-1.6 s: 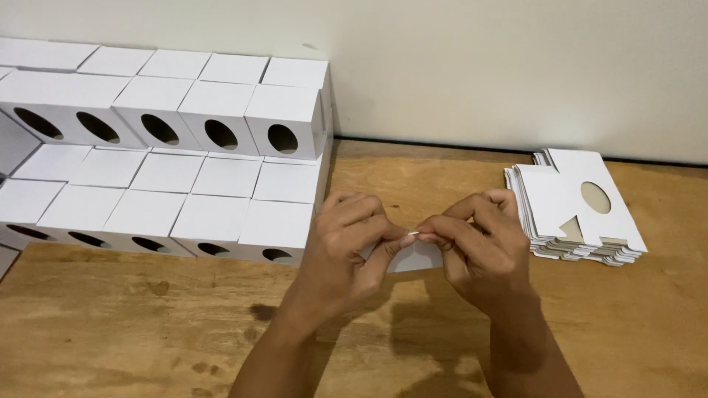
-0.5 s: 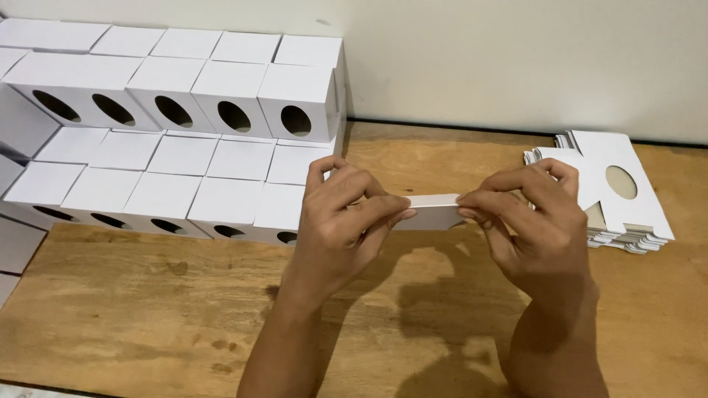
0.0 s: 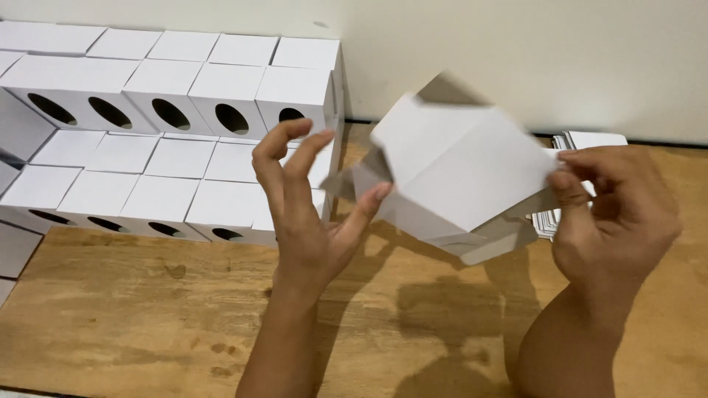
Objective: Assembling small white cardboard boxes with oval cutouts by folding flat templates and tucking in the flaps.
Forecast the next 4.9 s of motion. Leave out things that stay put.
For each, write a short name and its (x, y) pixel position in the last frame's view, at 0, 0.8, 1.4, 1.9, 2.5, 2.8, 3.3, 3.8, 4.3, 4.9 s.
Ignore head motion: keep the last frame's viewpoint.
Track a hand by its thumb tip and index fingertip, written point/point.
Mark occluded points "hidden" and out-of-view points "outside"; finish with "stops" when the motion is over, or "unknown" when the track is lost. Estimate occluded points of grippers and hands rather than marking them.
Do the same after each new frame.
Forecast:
white cardboard box template with oval cutout: (454, 171) (423, 205) (435, 250) (439, 257) (430, 251) (427, 249) (433, 250) (438, 256) (434, 247) (425, 251)
left hand: (385, 182)/(330, 134) (408, 217)/(409, 208) (427, 246)/(397, 246) (431, 256)/(403, 251) (415, 237)/(401, 240) (410, 236)/(400, 243) (409, 235)/(418, 223) (413, 245)/(431, 228) (400, 232)/(417, 228) (390, 230)/(396, 235)
right hand: (559, 160)/(567, 160) (559, 188)/(586, 199) (476, 219)/(468, 220) (459, 241)/(456, 238) (462, 233)/(451, 233) (455, 231)/(446, 227) (459, 229)/(443, 225) (453, 230)/(447, 229) (453, 224)/(444, 227) (472, 216)/(463, 226)

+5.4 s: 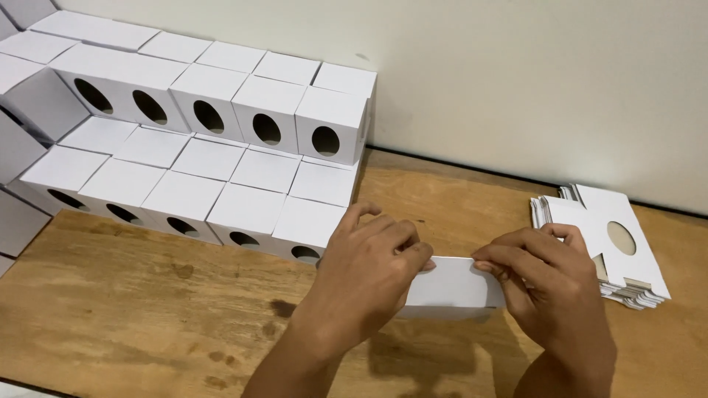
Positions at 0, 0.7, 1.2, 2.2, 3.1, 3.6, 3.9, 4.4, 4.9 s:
white cardboard box template with oval cutout: (442, 285) (464, 269) (465, 287) (518, 178) (493, 241) (500, 217) (496, 244) (482, 230) (480, 223)
left hand: (427, 257)/(422, 258) (436, 259)/(442, 256) (436, 259)/(445, 264) (433, 193)/(424, 170) (498, 240)/(486, 226) (502, 220)/(491, 225) (512, 223)/(496, 228) (500, 220)/(484, 213) (494, 208)/(489, 212)
right hand: (480, 255)/(480, 257) (506, 253)/(503, 254) (481, 265)/(481, 258) (581, 200)/(591, 201) (558, 231)/(544, 233) (528, 224)/(519, 227) (526, 227)/(513, 227) (503, 206)/(499, 209) (488, 191)/(489, 200)

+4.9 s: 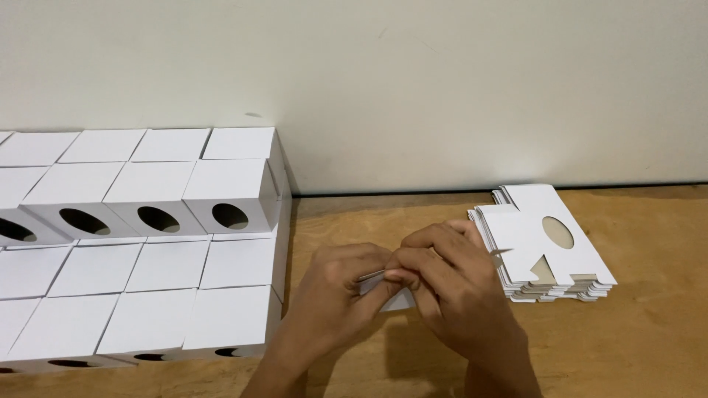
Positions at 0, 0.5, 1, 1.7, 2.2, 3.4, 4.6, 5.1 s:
white cardboard box template with oval cutout: (394, 295) (389, 271) (386, 275) (387, 266) (386, 269) (378, 279) (383, 289) (425, 235)
left hand: (406, 272)/(404, 276) (369, 263)/(365, 266) (367, 272)/(366, 259) (342, 276)/(360, 280) (335, 278)/(356, 283) (352, 283)/(358, 278) (366, 262)/(366, 263) (354, 240)/(335, 216)
right hand: (393, 258)/(397, 266) (462, 235)/(458, 237) (461, 242)/(459, 245) (462, 271)/(467, 273) (457, 275)/(467, 273) (448, 276)/(450, 277) (406, 269)/(412, 265) (486, 219)/(493, 219)

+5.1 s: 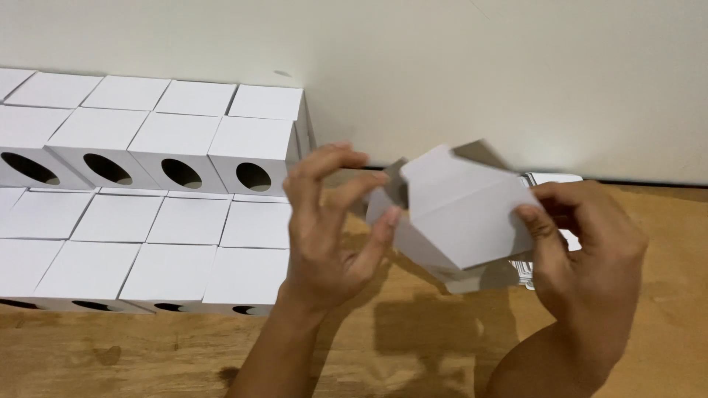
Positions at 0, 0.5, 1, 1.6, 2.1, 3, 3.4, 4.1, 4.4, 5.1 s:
white cardboard box template with oval cutout: (459, 212) (444, 211) (441, 220) (470, 204) (428, 273) (468, 206) (493, 252) (387, 315) (391, 311) (396, 296)
left hand: (394, 208)/(378, 182) (423, 251)/(371, 145) (450, 284)/(399, 150) (380, 208)/(369, 193) (431, 258)/(381, 162) (432, 287)/(368, 149) (468, 324)/(462, 206) (393, 376)/(364, 338) (366, 365)/(368, 332) (391, 369)/(373, 323)
right hand: (529, 201)/(535, 201) (505, 203)/(511, 174) (452, 298)/(453, 295) (524, 215)/(555, 191) (423, 217)/(424, 229) (490, 257)/(564, 144) (496, 294)/(552, 206) (418, 378)/(427, 344) (436, 342)/(437, 334) (451, 318)/(438, 315)

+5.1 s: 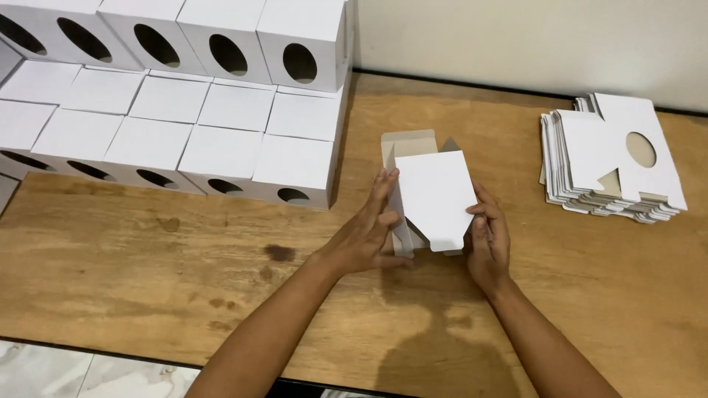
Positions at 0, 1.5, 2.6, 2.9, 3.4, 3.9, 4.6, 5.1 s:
white cardboard box template with oval cutout: (431, 196) (411, 190) (407, 185) (400, 190) (405, 193) (416, 195) (513, 70) (486, 86)
left hand: (417, 262)/(407, 217) (379, 213)/(378, 217) (381, 208)/(361, 163) (381, 202)/(363, 170) (399, 225)/(372, 176) (410, 239)/(393, 187) (482, 127)/(449, 89) (502, 212)/(479, 117)
right hand: (484, 219)/(470, 217) (425, 255)/(433, 241) (416, 257)/(420, 245) (410, 262)/(414, 241) (432, 249)/(437, 213) (420, 259)/(448, 209) (537, 166)/(618, 90) (504, 169)/(542, 133)

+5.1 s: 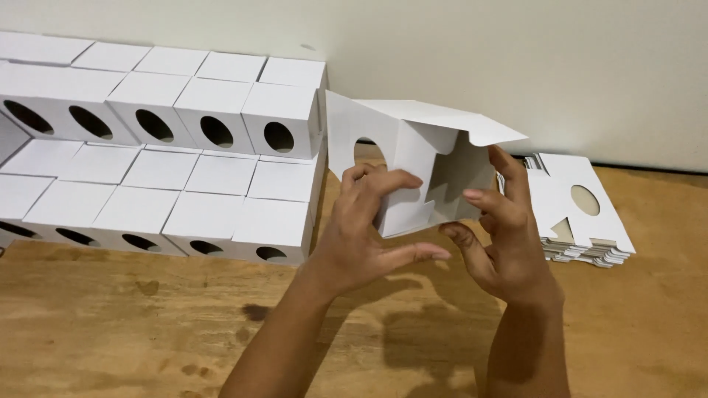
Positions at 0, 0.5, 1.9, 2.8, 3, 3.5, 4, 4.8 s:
white cardboard box template with oval cutout: (420, 160) (411, 166) (467, 176) (447, 213) (452, 206) (430, 195) (415, 191) (422, 164)
left hand: (445, 264)/(415, 185) (419, 208)/(401, 184) (451, 249)/(442, 209) (429, 222)/(397, 213) (431, 220)/(399, 215) (390, 204)/(372, 206) (400, 191)/(380, 181) (396, 193)/(354, 163)
right hand: (449, 225)/(469, 196) (436, 218)/(426, 202) (465, 255)/(513, 186) (464, 277)/(481, 210) (464, 267)/(487, 229) (414, 266)/(458, 274) (420, 264)/(443, 203) (427, 247)/(467, 182)

